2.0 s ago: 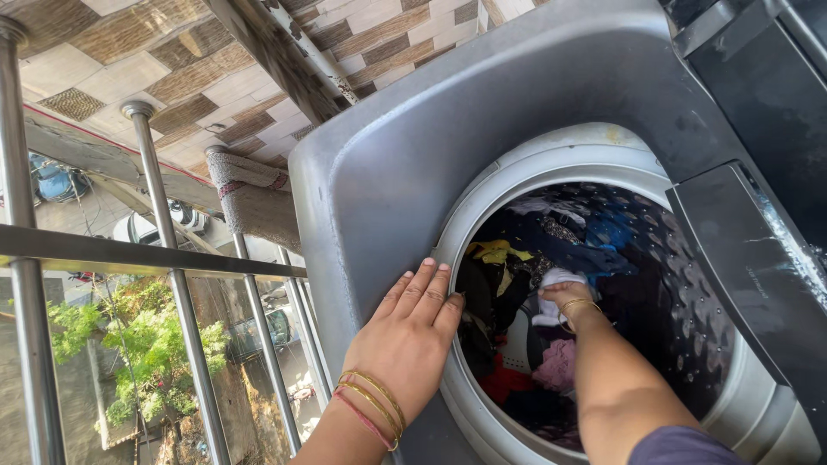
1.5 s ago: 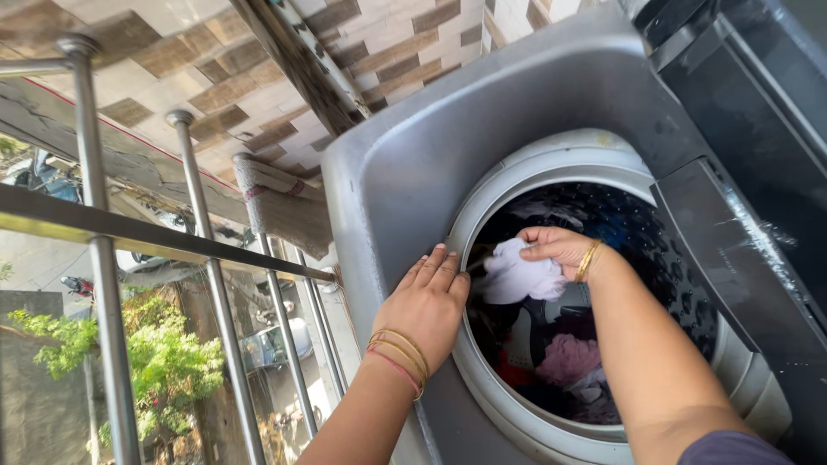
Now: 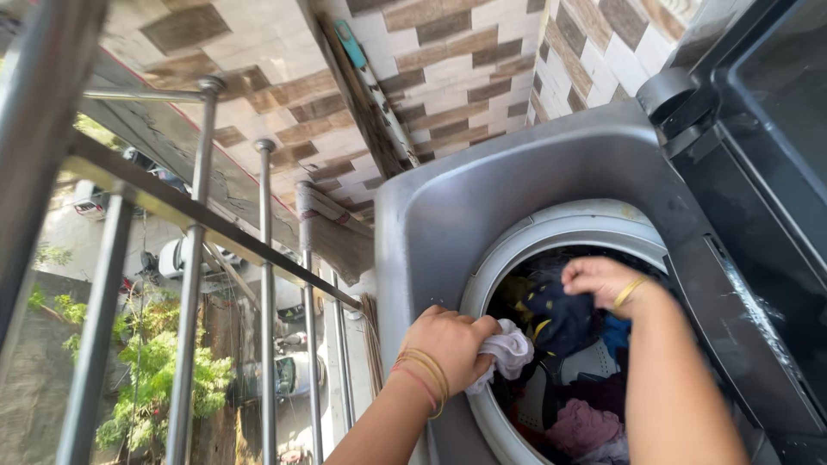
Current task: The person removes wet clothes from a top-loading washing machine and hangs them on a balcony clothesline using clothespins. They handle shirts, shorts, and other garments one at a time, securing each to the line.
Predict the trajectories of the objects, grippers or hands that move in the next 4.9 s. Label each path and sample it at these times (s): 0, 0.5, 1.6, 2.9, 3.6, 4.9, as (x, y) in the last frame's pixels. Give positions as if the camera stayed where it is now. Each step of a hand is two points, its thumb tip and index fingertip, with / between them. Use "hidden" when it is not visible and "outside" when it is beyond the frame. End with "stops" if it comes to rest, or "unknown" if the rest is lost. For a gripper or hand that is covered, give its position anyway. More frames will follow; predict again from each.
small pale lavender garment: (504, 351) outside hidden hidden hidden hidden
navy star-print shorts with yellow trim: (558, 320) outside outside outside outside outside
left hand: (488, 359)/(487, 332) outside outside outside unknown
right hand: (568, 292)/(566, 286) outside/(474, 365) outside outside outside outside

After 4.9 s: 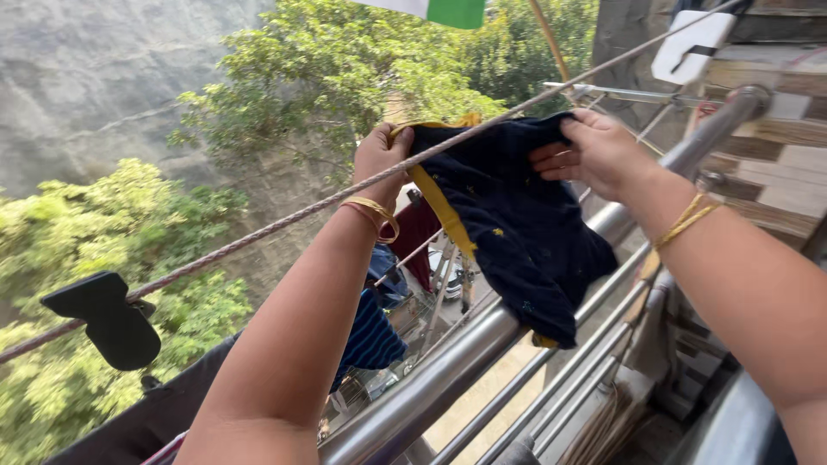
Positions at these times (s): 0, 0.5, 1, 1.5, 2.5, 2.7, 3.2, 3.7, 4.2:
navy star-print shorts with yellow trim: (510, 222) (301, 299) (283, 318) (287, 305) (310, 290) (331, 287) (319, 313) (325, 316) (333, 306)
black clothespin: hidden hidden hidden hidden hidden (423, 187) (412, 185) (399, 183) (383, 181)
dark green clothespin: hidden hidden hidden hidden (446, 248) (446, 248) (450, 247) (444, 241) (377, 201)
left hand: (418, 133)/(419, 141) (260, 209)/(267, 218) (275, 257)/(279, 266) (265, 240)/(280, 241) (293, 228)/(305, 232) (301, 227)/(311, 229) (319, 256)/(327, 259) (319, 255)/(327, 260) (311, 250)/(321, 256)
right hand: (564, 121)/(548, 127) (352, 193)/(359, 207) (376, 282)/(378, 286) (373, 291)/(377, 299) (407, 248)/(409, 252) (419, 200)/(437, 203) (444, 242)/(452, 235) (436, 238)/(441, 238) (387, 187)/(379, 193)

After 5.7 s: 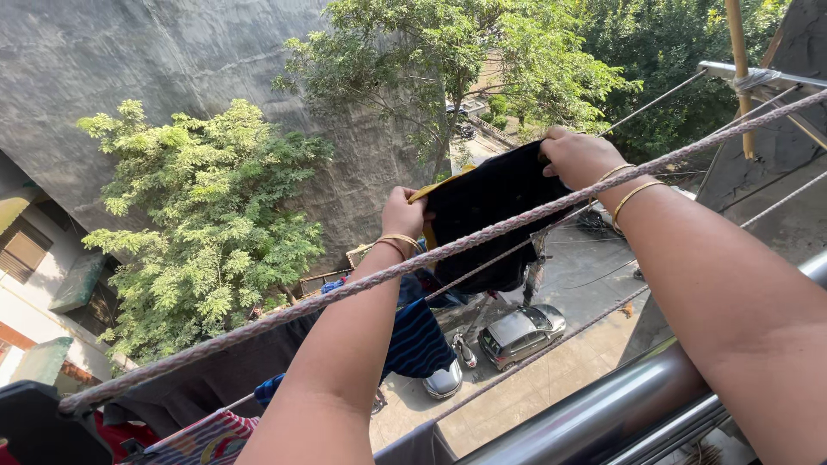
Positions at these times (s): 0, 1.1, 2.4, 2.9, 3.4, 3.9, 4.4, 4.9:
navy star-print shorts with yellow trim: (488, 217) (523, 270) hidden hidden hidden hidden hidden hidden
left hand: (427, 197)/(421, 197) (480, 282)/(471, 275) outside outside outside outside outside outside
right hand: (548, 169)/(548, 160) (546, 226)/(536, 220) outside outside outside outside outside outside

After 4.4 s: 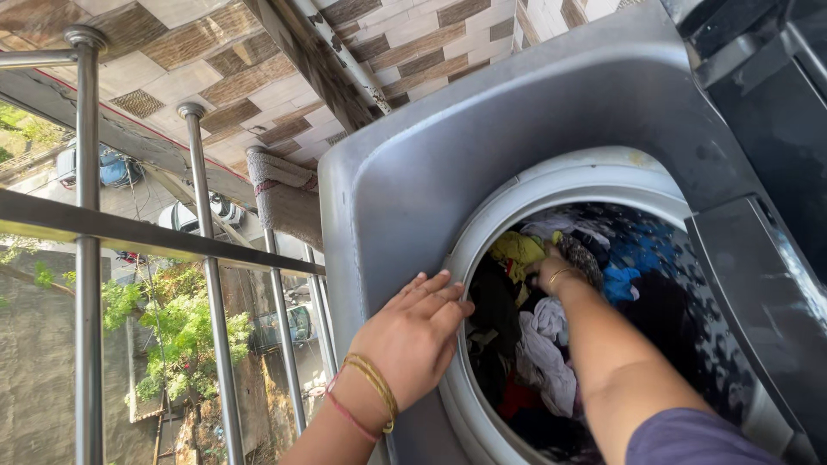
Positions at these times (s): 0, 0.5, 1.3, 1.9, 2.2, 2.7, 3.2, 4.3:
light grey T-shirt: (569, 229) (569, 229) (569, 229) (569, 229) (583, 264) (616, 349) hidden hidden
yellow-green garment: (518, 254) outside hidden (556, 354) (556, 354) (556, 354) (556, 354) hidden
black speckled garment: (581, 262) (586, 319) (593, 393) (606, 289) hidden hidden hidden hidden
left hand: (449, 330)/(465, 306) (459, 352)/(472, 329) outside (473, 346)/(488, 302) (478, 338)/(486, 298) (494, 343)/(499, 308) outside unknown
right hand: (535, 281)/(526, 271) (544, 323)/(533, 307) (601, 349)/(596, 338) (581, 313)/(559, 297) (568, 306)/(554, 291) (547, 345)/(550, 337) unknown

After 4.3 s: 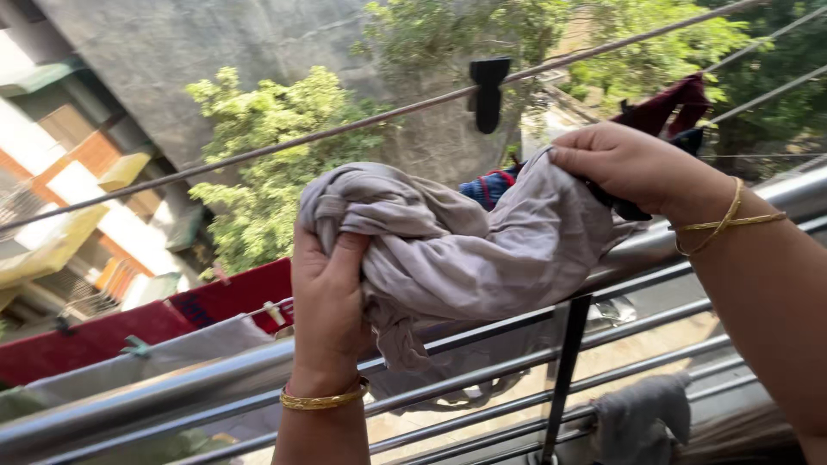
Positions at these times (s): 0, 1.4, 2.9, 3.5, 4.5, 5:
light grey T-shirt: (459, 252) (69, 332) (40, 364) outside outside (41, 391)
black clothespin: (620, 203) hidden (112, 307) (152, 354) (185, 311) (284, 245)
left hand: (350, 211)/(339, 180) outside (35, 353)/(57, 331) (41, 454)/(98, 417) (56, 406)/(83, 369) outside/(64, 450)
right hand: (545, 153)/(536, 175) (44, 285)/(67, 276) (46, 293)/(75, 287) (105, 366)/(132, 363) (154, 329)/(172, 322) (240, 234)/(258, 232)

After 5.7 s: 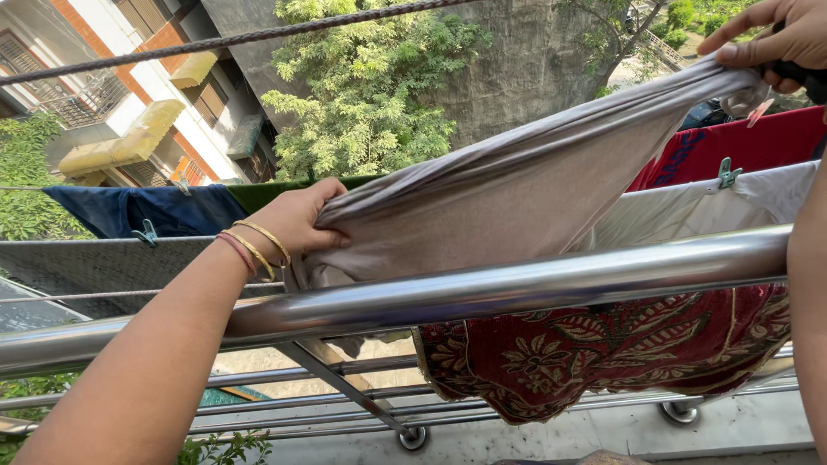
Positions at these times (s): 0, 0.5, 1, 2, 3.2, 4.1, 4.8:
light grey T-shirt: (504, 207) (487, 224) (457, 188) (445, 198) (484, 318) (479, 279) (493, 264)
black clothespin: (799, 78) (678, 89) (565, 135) (718, 129) hidden (668, 227) (693, 191)
left hand: (344, 243)/(340, 210) (304, 263)/(300, 256) (435, 131)/(445, 100) (246, 139)/(258, 112) (372, 313)/(368, 307) (352, 233)/(352, 225) (350, 225)/(343, 220)
right hand: (722, 56)/(713, 52) (604, 63)/(601, 78) (505, 114)/(477, 86) (628, 154)/(636, 151) (573, 232)/(562, 214) (631, 246)/(636, 249) (661, 197)/(677, 207)

